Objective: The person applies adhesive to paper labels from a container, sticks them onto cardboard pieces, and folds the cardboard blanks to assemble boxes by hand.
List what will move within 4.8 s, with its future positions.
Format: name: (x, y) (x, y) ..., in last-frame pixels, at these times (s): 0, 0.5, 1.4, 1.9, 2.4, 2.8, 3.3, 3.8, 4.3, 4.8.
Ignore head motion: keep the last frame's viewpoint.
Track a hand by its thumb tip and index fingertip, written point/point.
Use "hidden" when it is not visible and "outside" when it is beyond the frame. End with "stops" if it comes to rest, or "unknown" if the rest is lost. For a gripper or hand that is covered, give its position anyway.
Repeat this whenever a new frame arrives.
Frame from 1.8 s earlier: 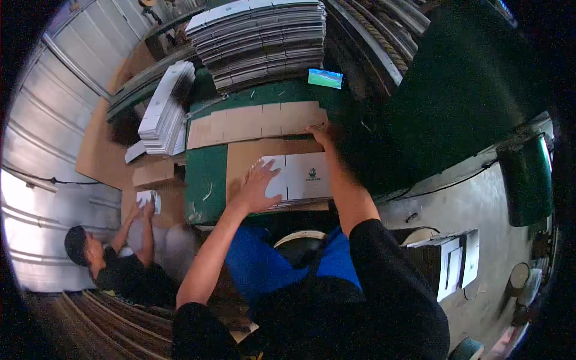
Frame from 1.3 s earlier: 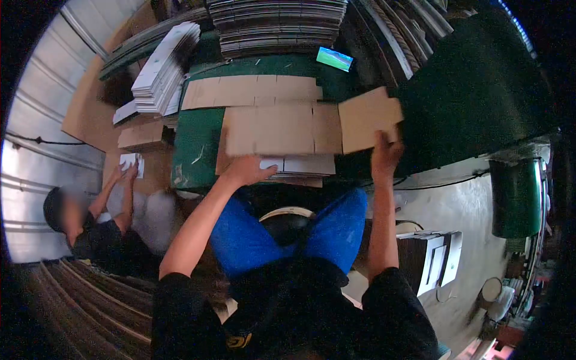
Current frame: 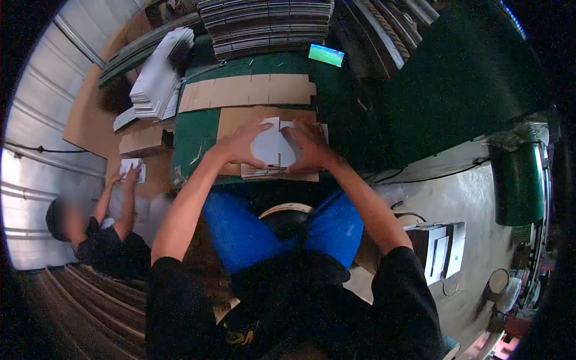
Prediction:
cardboard box blank, brown inside and white outside: (248, 90) (248, 90) (248, 90) (248, 90) (248, 90) (248, 90) (252, 87) (276, 138) (272, 142) (282, 143)
left hand: (263, 165)/(269, 125) (260, 167)/(273, 129) (274, 157)/(276, 134) (270, 159)/(271, 138) (270, 159)/(271, 138) (270, 158)/(271, 137) (273, 161)/(273, 139) (271, 163)/(266, 145) (269, 165)/(266, 146) (266, 160)/(267, 121)
right hand: (290, 170)/(286, 129) (286, 172)/(281, 129) (284, 172)/(283, 147) (288, 170)/(289, 136) (286, 168)/(288, 135) (286, 126)/(299, 108) (312, 85)/(317, 79) (301, 158)/(307, 136) (289, 168)/(287, 131) (291, 172)/(287, 133)

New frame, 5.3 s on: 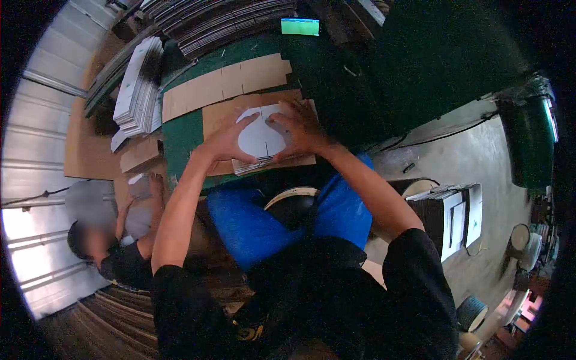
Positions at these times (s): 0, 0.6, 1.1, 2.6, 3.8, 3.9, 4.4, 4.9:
stack of folded white boxes with green logo: (263, 164) (263, 164) (263, 164) (275, 140) (250, 130) (250, 132) (248, 140) (268, 239)
left hand: (251, 162)/(256, 115) (251, 162)/(256, 116) (255, 160)/(256, 113) (239, 136)/(223, 129) (236, 152)/(197, 126) (238, 154)/(200, 129) (239, 162)/(209, 132) (257, 230)/(300, 226)
right hand: (277, 158)/(272, 119) (274, 160)/(263, 120) (279, 173)/(263, 144) (298, 128)/(303, 119) (281, 138)/(288, 110) (280, 141)/(288, 116) (274, 143)/(284, 115) (309, 218)/(281, 171)

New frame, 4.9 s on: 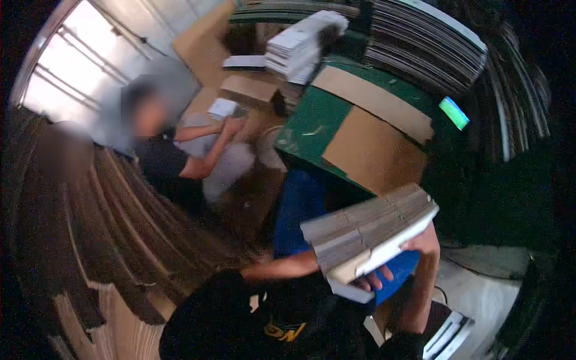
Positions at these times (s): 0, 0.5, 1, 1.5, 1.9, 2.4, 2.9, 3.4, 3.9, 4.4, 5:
stack of folded white boxes with green logo: (371, 239) (366, 223) (362, 215) (368, 230) (375, 234) (376, 252) (400, 252) (411, 203) (411, 192) (396, 164) (396, 166)
left hand: (360, 226)/(390, 248) (347, 216)/(355, 206) (350, 214)/(350, 184) (351, 225)/(360, 203) (353, 237)/(365, 197) (343, 248)/(372, 224) (371, 236)/(383, 188) (358, 222)/(370, 185) (389, 202)/(357, 156) (382, 152)/(361, 114) (383, 154)/(369, 116)
right hand: (402, 247)/(403, 201) (420, 220)/(418, 195) (385, 247)/(390, 226) (421, 262)/(406, 236) (412, 272)/(400, 245) (408, 256)/(404, 228) (380, 281)/(384, 257) (424, 236)/(408, 214) (406, 212)/(389, 195) (382, 205)/(381, 202) (386, 159)/(387, 133)

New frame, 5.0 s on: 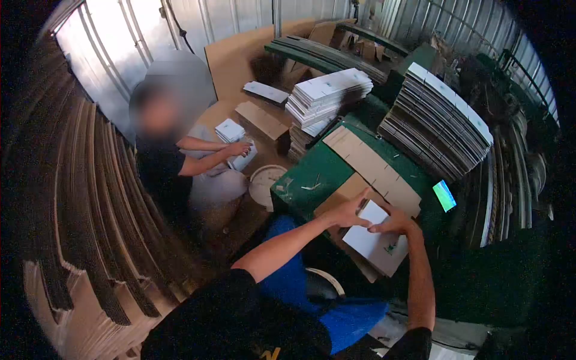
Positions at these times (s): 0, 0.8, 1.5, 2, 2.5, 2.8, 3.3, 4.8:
stack of folded white boxes with green logo: (378, 239) (340, 296) (385, 290) (371, 318) (389, 314) (380, 265) (383, 249) (384, 245)
left hand: (369, 226)/(366, 187) (356, 223)/(359, 218) (414, 170)/(420, 161) (421, 259)/(420, 240) (292, 220)/(287, 211) (286, 262)/(282, 240) (368, 248)/(380, 225) (365, 244)/(385, 222)
right hand: (371, 231)/(378, 207) (351, 335)/(345, 325) (399, 269)/(393, 256) (348, 291)/(329, 273) (395, 291)/(383, 270) (400, 262)/(399, 253) (379, 241)/(383, 227) (364, 259)/(382, 231)

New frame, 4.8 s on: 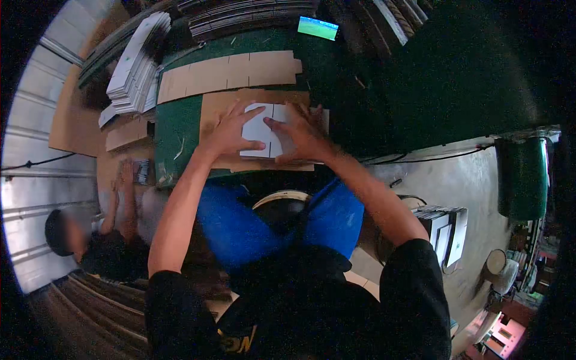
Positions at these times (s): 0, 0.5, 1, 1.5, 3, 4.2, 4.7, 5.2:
stack of folded white boxes with green logo: (283, 132) (282, 133) (282, 132) (284, 133) (281, 132) (267, 181) (262, 205) (281, 191)
left hand: (262, 150)/(262, 110) (261, 148)/(262, 108) (262, 148)/(262, 109) (261, 144)/(266, 106) (261, 130)/(243, 109) (260, 175)/(299, 192) (238, 203)/(255, 188) (255, 192)/(254, 173)
right hand: (277, 162)/(266, 122) (272, 168)/(269, 141) (258, 122)/(282, 85) (260, 132)/(278, 96) (303, 132)/(310, 126) (310, 190)/(304, 144) (319, 194)/(316, 166) (295, 227)/(323, 177)

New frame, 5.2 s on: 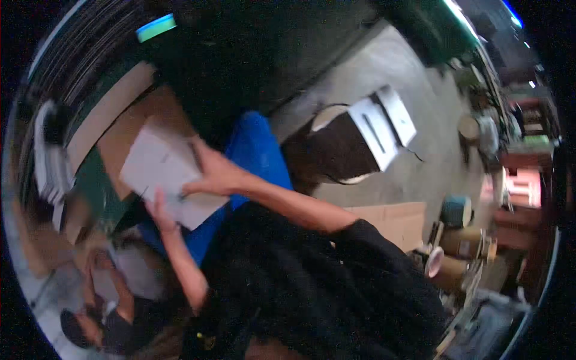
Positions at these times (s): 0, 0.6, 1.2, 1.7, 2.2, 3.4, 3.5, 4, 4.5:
stack of folded white boxes with green logo: (171, 173) (129, 138) (131, 144) (201, 142) (384, 124) (388, 124) (390, 118) (383, 125) (391, 124)
left hand: (159, 189)/(154, 175) (141, 210)/(125, 213) (128, 204)/(117, 201) (181, 178)/(181, 158) (231, 165)/(217, 143) (202, 168)/(182, 143) (218, 155)/(199, 127) (354, 97)/(346, 78) (370, 102)/(362, 82)
right hand: (184, 194)/(190, 137) (135, 141)/(116, 120) (145, 150)/(118, 125) (217, 151)/(213, 107) (401, 124)/(398, 115) (414, 129)/(408, 124) (405, 121)/(401, 110) (415, 140)/(424, 147) (398, 147)/(417, 154)

